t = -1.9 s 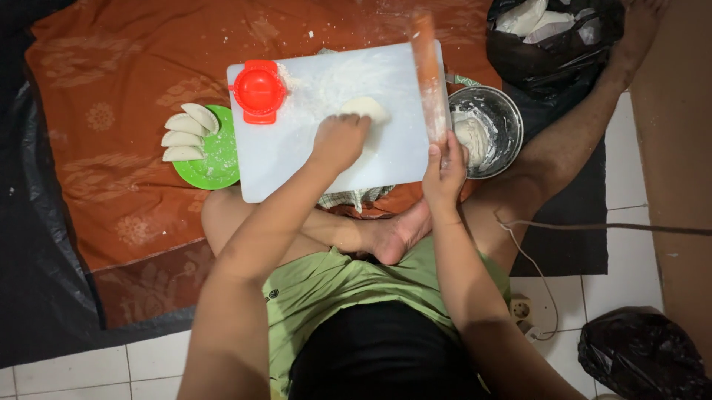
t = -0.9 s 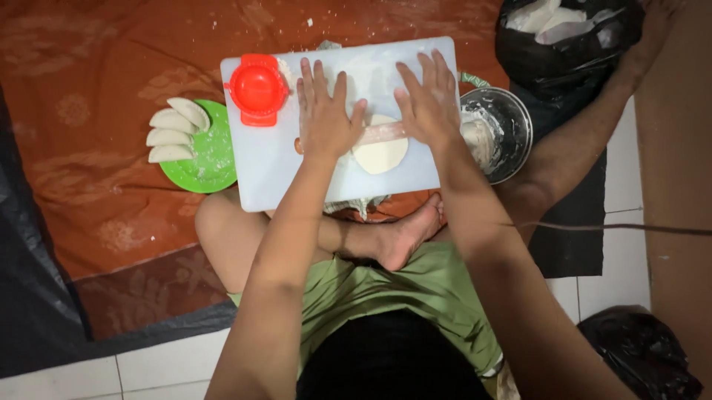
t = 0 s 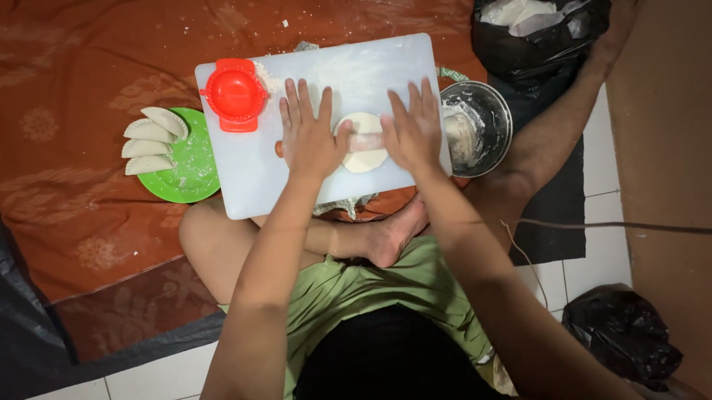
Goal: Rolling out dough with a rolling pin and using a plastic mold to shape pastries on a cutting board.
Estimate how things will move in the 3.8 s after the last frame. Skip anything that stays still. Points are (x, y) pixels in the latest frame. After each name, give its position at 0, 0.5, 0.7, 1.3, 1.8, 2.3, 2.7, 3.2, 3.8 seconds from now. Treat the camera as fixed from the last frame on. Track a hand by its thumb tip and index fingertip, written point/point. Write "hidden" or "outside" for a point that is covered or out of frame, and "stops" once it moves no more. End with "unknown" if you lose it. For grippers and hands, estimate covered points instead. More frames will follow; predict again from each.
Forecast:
wooden rolling pin: (354, 142) (355, 120) (357, 111) (361, 163) (428, 100) (456, 100) (442, 109) (377, 153) (376, 154)
round piece of dough: (360, 142) (364, 138) (367, 136) (367, 147) (373, 132) (397, 136) (372, 137) (371, 133) (370, 130)
left hand: (351, 121)/(328, 91) (349, 97)/(332, 64) (344, 69)/(329, 39) (344, 167)/(333, 138) (380, 134)/(373, 107) (396, 127)/(391, 126) (349, 164)/(330, 149) (365, 136)/(346, 111) (360, 144)/(337, 116)
right hand: (382, 117)/(390, 93) (383, 69)/(392, 51) (391, 48)/(396, 34) (386, 175)/(386, 160) (446, 141)/(461, 126) (463, 145)/(487, 132) (455, 150)/(477, 136) (400, 157)/(400, 144) (407, 155)/(405, 130)

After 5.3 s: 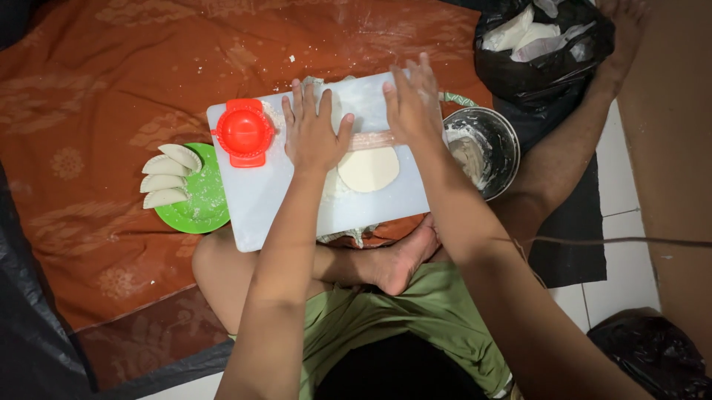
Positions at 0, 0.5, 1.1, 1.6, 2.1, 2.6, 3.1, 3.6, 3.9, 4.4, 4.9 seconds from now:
wooden rolling pin: (365, 141) (365, 187) (398, 125) (425, 140) (454, 130) (382, 199) (368, 161) (371, 168) (373, 177) (367, 169) (376, 206)
round piece of dough: (368, 164) (370, 165) (371, 170) (376, 167) (365, 149) (378, 182) (372, 173) (371, 170) (373, 171) (365, 173) (376, 184)
left hand: (349, 116)/(326, 93) (350, 197)/(333, 169) (379, 178)/(362, 151) (367, 156)/(360, 150) (368, 171)/(367, 166) (354, 202)/(342, 182) (351, 115)/(329, 93) (358, 129)/(333, 102) (357, 150)/(335, 125) (350, 140)/(320, 107) (349, 207)/(327, 172)
right hand: (388, 85)/(394, 67) (390, 194)/(394, 168) (423, 164)/(426, 146) (438, 180)/(431, 162) (447, 180)/(443, 160) (413, 203)/(404, 191) (397, 112)/(402, 97) (399, 136)/(405, 116) (402, 156)/(403, 136) (393, 128)/(397, 109) (403, 202)/(397, 189)

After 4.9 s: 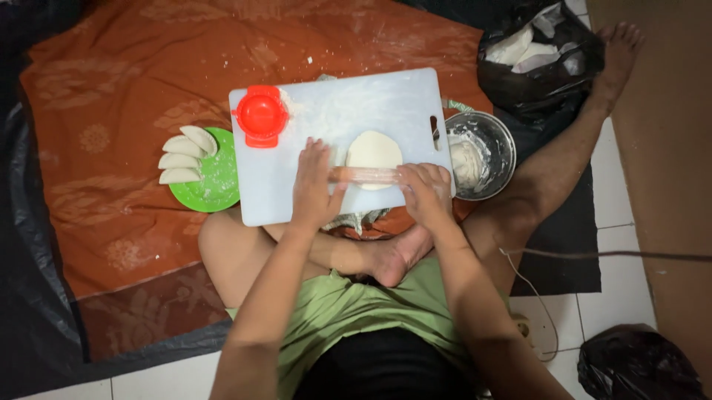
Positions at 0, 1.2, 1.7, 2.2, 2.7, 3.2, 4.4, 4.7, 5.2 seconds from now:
wooden rolling pin: (373, 176) (384, 113) stops
round piece of dough: (374, 160) (424, 154) (430, 183) (437, 179) (424, 180) (356, 168) (353, 160) stops
red plastic pastry mold: (261, 116) (261, 116) (259, 111) (259, 147) (348, 161) (360, 160) (352, 166) (352, 162) (348, 160)
left hand: (348, 181)/(327, 147) (417, 158)/(423, 153) (244, 99)/(214, 91) (249, 155)/(243, 150) (365, 187)/(358, 182) (344, 159)/(338, 158) (337, 174)/(320, 164) (348, 165)/(323, 152) (337, 162)/(313, 135)
right hand: (401, 184)/(395, 170) (458, 153)/(436, 149) (475, 154)/(429, 136) (476, 152)/(437, 140) (434, 158)/(426, 138) (375, 166)/(391, 136) (383, 162)/(386, 153) (367, 147)/(376, 131) (366, 162)/(387, 144)

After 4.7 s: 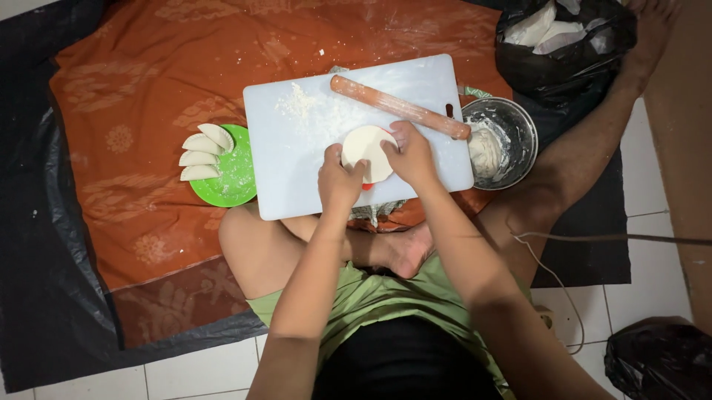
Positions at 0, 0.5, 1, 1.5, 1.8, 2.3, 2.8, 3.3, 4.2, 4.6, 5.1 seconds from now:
round piece of dough: (369, 153) (365, 155) (370, 170) (375, 183) (376, 188) (375, 195) (372, 192) (381, 185) (379, 168) (382, 165) (384, 174)
red plastic pastry mold: (368, 159) (365, 157) (369, 168) (373, 178) (372, 182) (371, 187) (370, 185) (380, 178) (379, 165) (382, 163) (381, 170)
left hand: (364, 162)/(340, 149) (353, 159)/(330, 132) (367, 170)/(357, 151) (371, 171)/(365, 167) (372, 178)/(366, 170) (374, 187)/(364, 170) (372, 179)/(358, 168) (379, 172)/(369, 168) (377, 165)/(361, 159) (378, 171)/(360, 154) (374, 166)/(364, 160)
right hand: (384, 144)/(392, 127) (382, 159)/(404, 140) (376, 165)/(386, 142) (378, 172)/(385, 166) (383, 175)/(383, 167) (378, 185)/(381, 168) (383, 185)/(382, 162) (385, 175)/(389, 159) (390, 176)/(394, 149) (388, 180)/(400, 147) (390, 160)/(398, 158)

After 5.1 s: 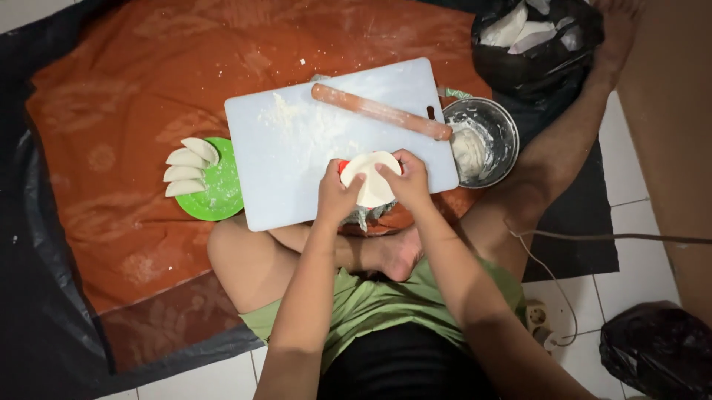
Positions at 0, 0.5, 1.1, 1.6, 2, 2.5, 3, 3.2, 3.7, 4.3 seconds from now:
right hand: (376, 165)/(384, 163) (376, 175)/(377, 166) (372, 180)/(373, 167) (377, 175)/(376, 154) (370, 188)/(375, 152) (374, 182)/(374, 152) (367, 171)/(373, 146) (368, 175)/(375, 149) (367, 178)/(380, 143) (370, 190)/(379, 143)

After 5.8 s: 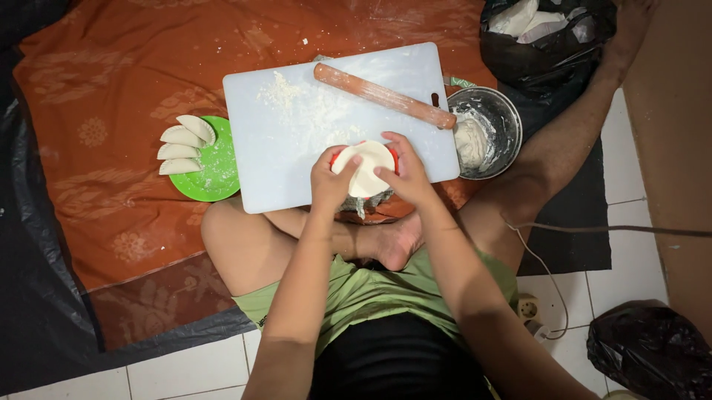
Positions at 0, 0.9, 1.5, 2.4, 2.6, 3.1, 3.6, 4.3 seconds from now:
round piece of dough: (364, 169) (364, 165) (382, 163) (385, 161) (393, 155) (378, 143) (381, 144) hidden
red plastic pastry mold: (365, 166) (364, 165) (379, 174) (384, 170) (390, 165) (378, 154) (367, 157) (349, 148)
left hand: (359, 157)/(351, 148) (325, 155)/(339, 147) (394, 188)/(373, 159) (394, 171)/(385, 162) (397, 170)/(392, 156) (385, 159)/(378, 149) (377, 161)/(370, 151) (340, 135)/(334, 112)
right hand: (374, 172)/(381, 135) (386, 166)/(389, 136) (430, 151)/(389, 153) (417, 132)/(397, 157) (423, 126)/(399, 153) (379, 164)/(380, 128) (390, 152)/(387, 136) (392, 139)/(387, 124)

